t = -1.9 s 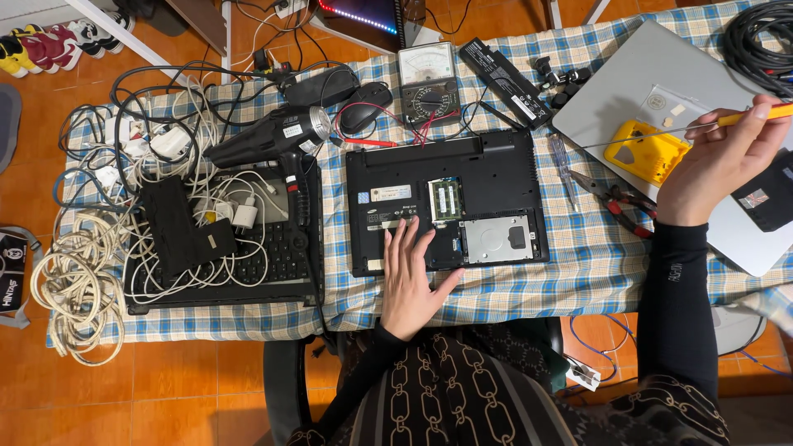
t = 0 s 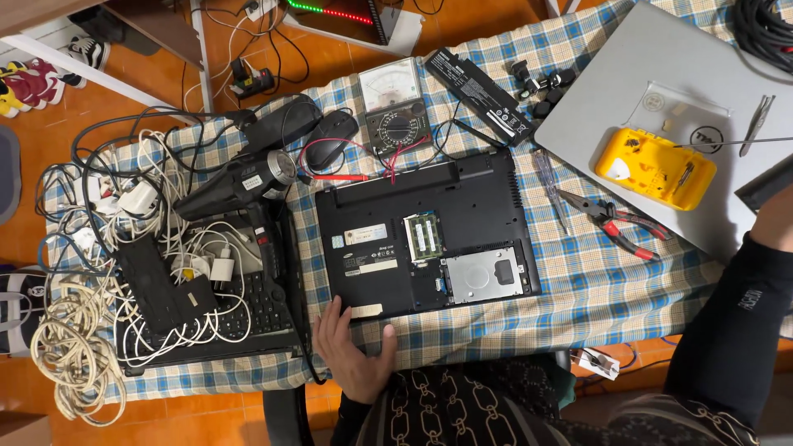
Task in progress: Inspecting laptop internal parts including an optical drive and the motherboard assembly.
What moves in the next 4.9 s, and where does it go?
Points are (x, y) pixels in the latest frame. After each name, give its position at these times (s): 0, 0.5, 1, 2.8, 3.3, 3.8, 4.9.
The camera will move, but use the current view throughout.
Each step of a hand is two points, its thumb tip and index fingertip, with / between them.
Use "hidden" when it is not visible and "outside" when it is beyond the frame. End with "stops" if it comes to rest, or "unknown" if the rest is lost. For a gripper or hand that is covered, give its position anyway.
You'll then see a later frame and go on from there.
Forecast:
left hand: (388, 324)/(348, 309) (387, 326)/(347, 310) (394, 326)/(353, 311) (392, 327)/(354, 312) (399, 323)/(362, 308) (397, 323)/(357, 309) (345, 287)/(317, 246)

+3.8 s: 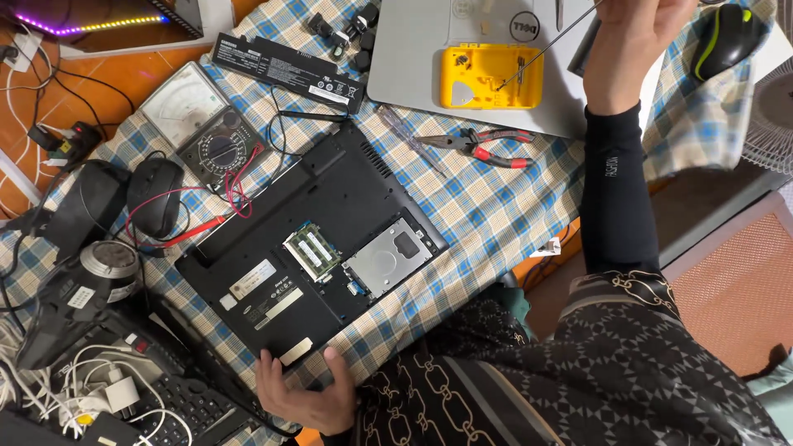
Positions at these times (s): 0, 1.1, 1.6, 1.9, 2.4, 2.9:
left hand: (327, 346)/(276, 358) (235, 354)/(188, 326) (226, 364)/(187, 334) (228, 363)/(187, 332) (228, 358)/(189, 330) (228, 355)/(188, 328)
right hand: outside (613, 3)/(601, 17) (621, 5)/(602, 29) (620, 5)/(600, 29) (620, 14)/(598, 36) (609, 6)/(587, 16)

